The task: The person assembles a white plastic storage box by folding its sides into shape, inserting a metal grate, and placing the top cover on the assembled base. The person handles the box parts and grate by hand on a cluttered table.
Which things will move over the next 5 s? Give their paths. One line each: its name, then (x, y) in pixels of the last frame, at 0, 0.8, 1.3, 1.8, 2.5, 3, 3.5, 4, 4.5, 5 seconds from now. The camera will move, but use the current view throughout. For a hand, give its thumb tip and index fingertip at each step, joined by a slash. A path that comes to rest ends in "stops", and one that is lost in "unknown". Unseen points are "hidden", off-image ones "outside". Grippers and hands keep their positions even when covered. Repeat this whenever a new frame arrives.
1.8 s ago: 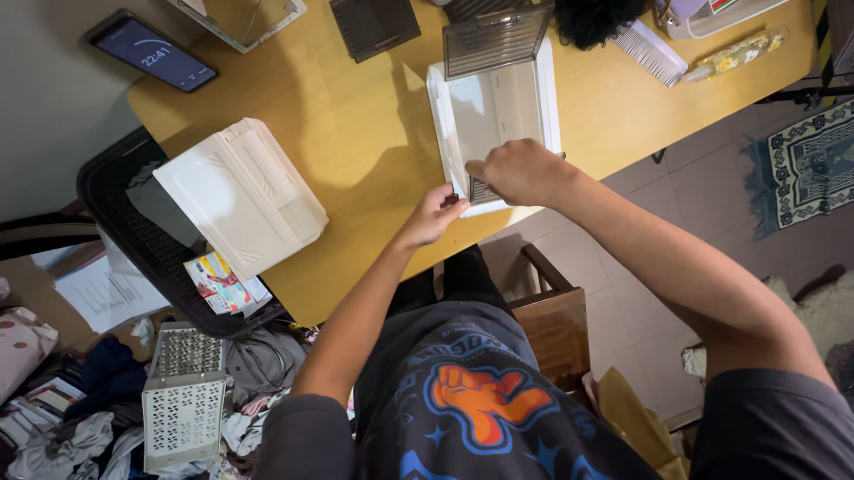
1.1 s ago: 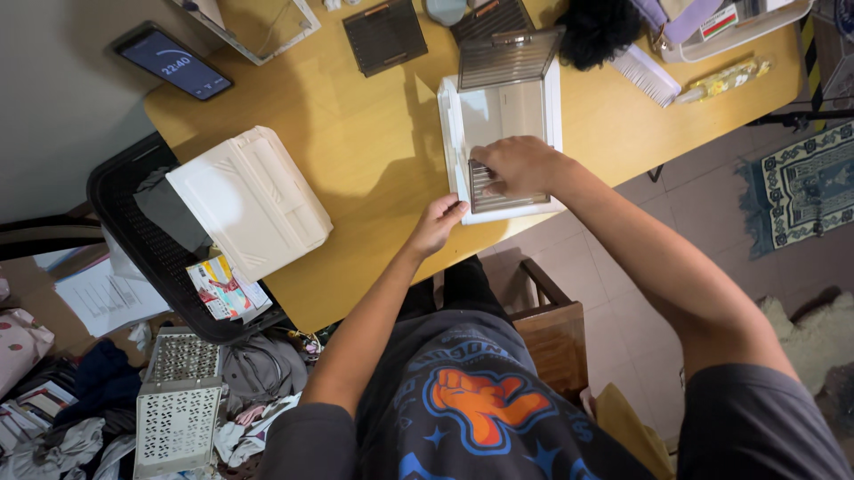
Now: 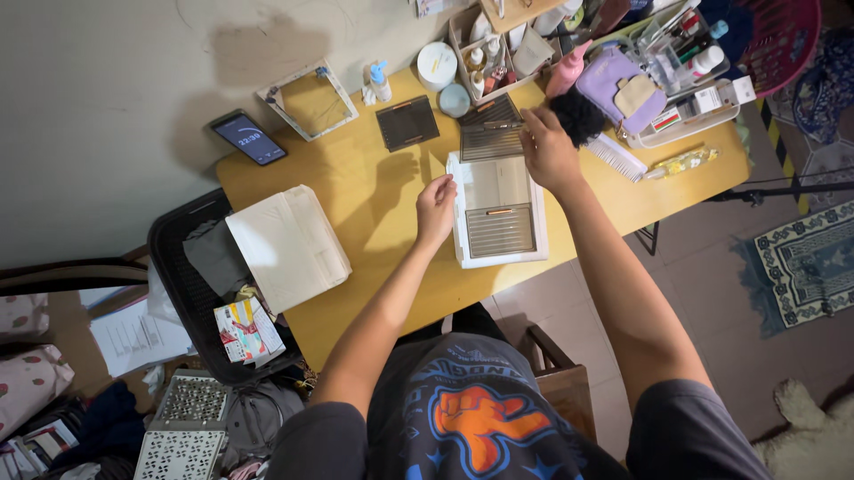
white storage box with brown ribbed doors: (496, 204) (488, 201) (490, 201) (489, 202) (489, 199) (483, 180) (493, 184) (491, 196) stops
left hand: (453, 184)/(452, 177) (465, 196)/(462, 198) (463, 198)/(448, 194) (462, 199)/(454, 202) (471, 203)/(468, 203) (512, 215)/(507, 214) (505, 235)/(505, 234) (494, 245)/(499, 243) (506, 248)/(502, 226) (446, 214)/(430, 205)
right hand: (521, 131)/(521, 106) (518, 199)/(516, 188) (521, 196)/(529, 179) (520, 194)/(534, 181) (523, 193)/(534, 189) (546, 212)/(561, 204) (557, 217)/(564, 209) (546, 233)/(555, 223) (547, 232)/(556, 223) (562, 218)/(572, 209)

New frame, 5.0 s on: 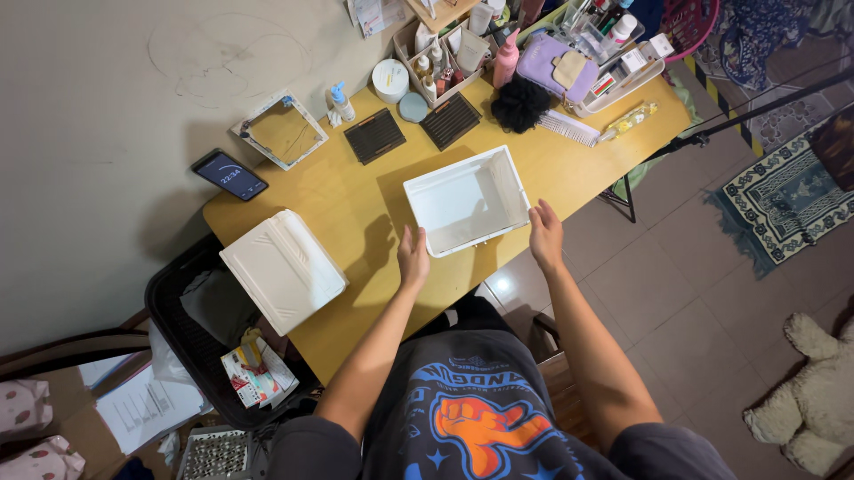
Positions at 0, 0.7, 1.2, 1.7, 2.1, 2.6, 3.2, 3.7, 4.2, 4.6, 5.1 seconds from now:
white storage box with brown ribbed doors: (467, 200) (464, 203) (536, 177) (561, 163) (558, 175) stops
left hand: (422, 228)/(406, 222) (428, 238)/(421, 220) (496, 194)/(495, 175) (520, 173)/(520, 154) (526, 159)/(503, 144) (457, 195)/(438, 180) (310, 293)/(303, 274) (238, 348)/(234, 338) (218, 335)/(210, 336) (218, 331)/(218, 326) (216, 330)/(218, 324)
right hand: (533, 210)/(541, 200) (526, 214)/(524, 196) (602, 197)/(606, 179) (628, 186)/(630, 168) (628, 178)/(652, 161) (554, 174)/(587, 133) (359, 266)/(367, 224) (276, 318)/(277, 293) (252, 310)/(261, 283) (259, 300)/(273, 269) (258, 304)/(270, 266)

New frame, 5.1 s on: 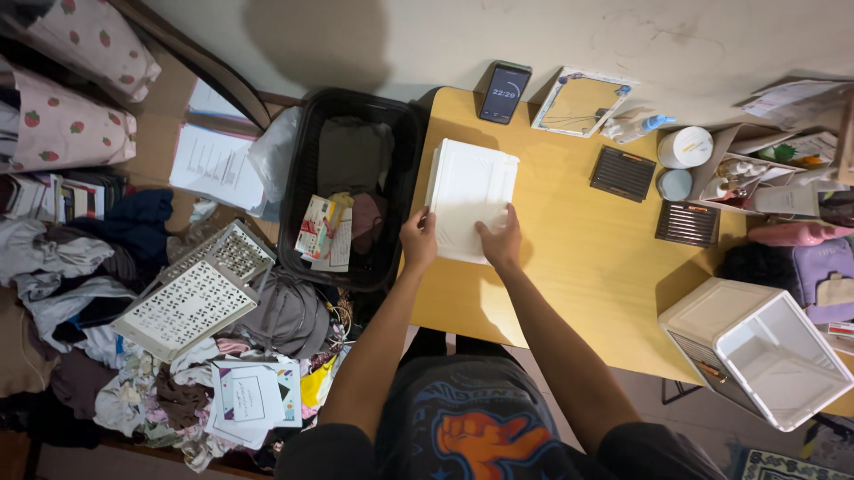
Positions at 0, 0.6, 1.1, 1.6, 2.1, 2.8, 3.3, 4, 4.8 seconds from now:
white foldable box body: (474, 200) (563, 240) (601, 302) (605, 306) (602, 297) (605, 297) (608, 299) (609, 300) (596, 295)
left hand: (433, 213)/(429, 207) (526, 260)/(524, 247) (581, 315)/(580, 306) (596, 317)/(599, 306) (596, 301)/(597, 291) (604, 303)/(597, 285) (632, 306)/(600, 286) (620, 315)/(620, 307) (595, 302)/(589, 303)
right hand: (478, 225)/(510, 205) (579, 283)/(619, 269) (626, 343)/(663, 338) (636, 336)/(672, 334) (636, 326)/(670, 324) (630, 334)/(650, 332) (636, 340)/(654, 334) (626, 348)/(649, 341) (606, 357)/(637, 345)

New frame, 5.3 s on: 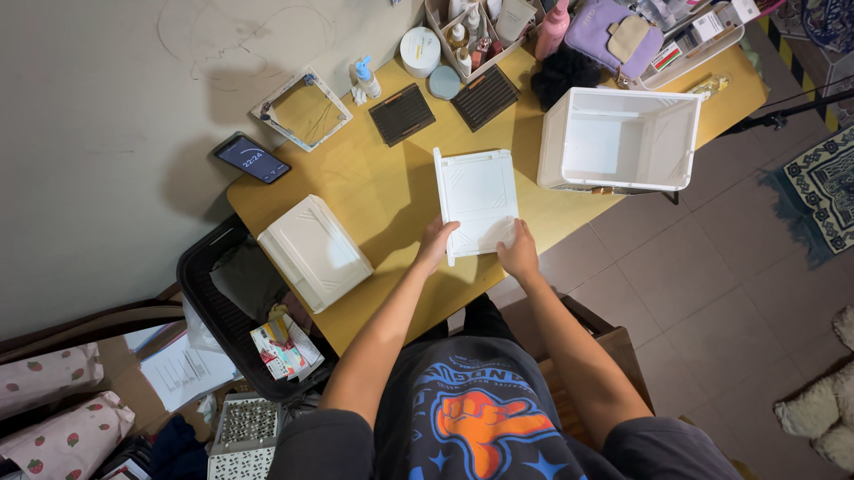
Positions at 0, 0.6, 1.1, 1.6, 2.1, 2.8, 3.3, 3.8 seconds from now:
white foldable box body: (476, 204) (477, 204) (477, 204) (475, 201) (474, 205) (494, 178) (518, 156) (544, 170)
left hand: (455, 224)/(457, 212) (453, 212)/(441, 184) (450, 214)/(442, 183) (445, 186)/(424, 148) (439, 161)/(435, 153) (465, 221)/(453, 197) (464, 220)/(394, 173) (481, 267)/(414, 186)
right hand: (499, 242)/(516, 217) (504, 220)/(519, 201) (510, 203)/(520, 188) (505, 156)/(525, 135) (484, 160)/(492, 154) (464, 204)/(461, 200) (508, 234)/(510, 197) (540, 281)/(530, 259)

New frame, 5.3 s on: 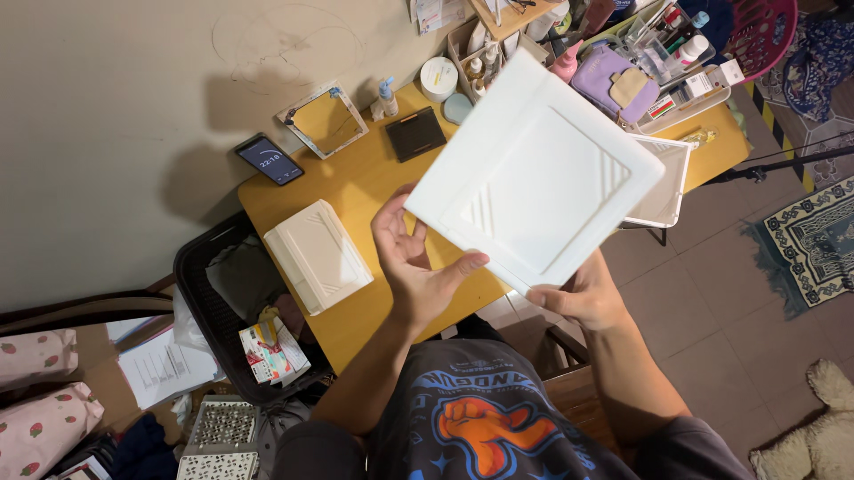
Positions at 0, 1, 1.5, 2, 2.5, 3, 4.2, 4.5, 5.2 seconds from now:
white foldable box body: (535, 176) (525, 164) (512, 156) (487, 180) (484, 182) (487, 196) (468, 197) (468, 203) (484, 214)
left hand: (487, 258)/(410, 194) (506, 278)/(396, 198) (502, 272)/(384, 207) (441, 237)/(383, 203) (423, 188)/(398, 159) (430, 204)/(409, 180) (405, 218)/(407, 221) (411, 230)/(411, 228) (446, 256)/(436, 237)
right hand: (540, 295)/(531, 236) (520, 297)/(514, 259) (515, 280)/(513, 256) (517, 261)/(514, 238) (495, 273)/(494, 262) (516, 283)/(503, 272) (521, 227)/(511, 217) (485, 242)/(479, 227) (432, 220)/(434, 208)

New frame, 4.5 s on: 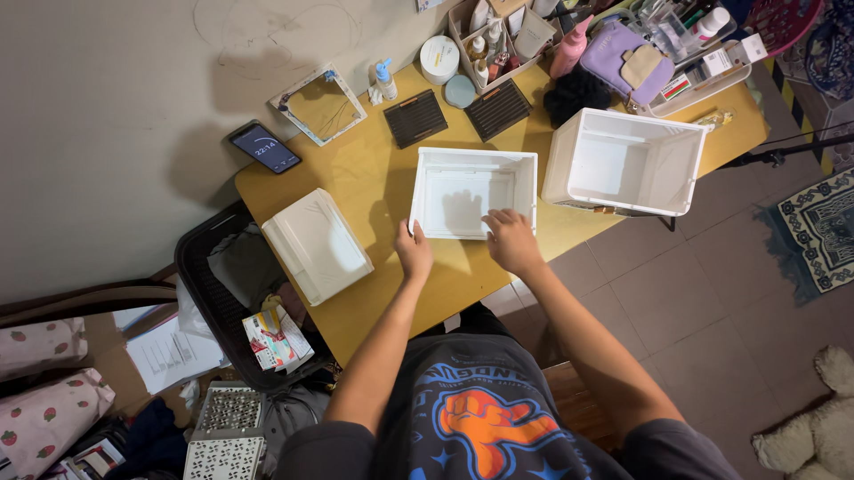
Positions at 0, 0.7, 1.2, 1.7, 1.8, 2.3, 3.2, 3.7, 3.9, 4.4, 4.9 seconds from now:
white foldable box body: (474, 195) (490, 206) (490, 209) (504, 230) (509, 244) (501, 267) (513, 284) (496, 269) (493, 265) (522, 237) (518, 237)
left hand: (415, 222)/(415, 220) (451, 249)/(441, 230) (426, 198)/(420, 186) (477, 190)/(485, 159) (496, 199)/(510, 163) (501, 221)/(495, 226) (511, 223)/(511, 228) (519, 213)/(510, 216) (518, 212)/(509, 213) (470, 200)/(478, 179) (458, 229)/(449, 211)
right hand: (492, 235)/(485, 219) (437, 212)/(439, 200) (468, 213)/(470, 203) (532, 220)/(530, 214) (535, 227)/(535, 224) (520, 252)/(517, 252) (525, 263)/(511, 249) (512, 255)/(516, 250) (510, 251)/(511, 245) (543, 204)/(543, 205) (592, 191)/(560, 191)

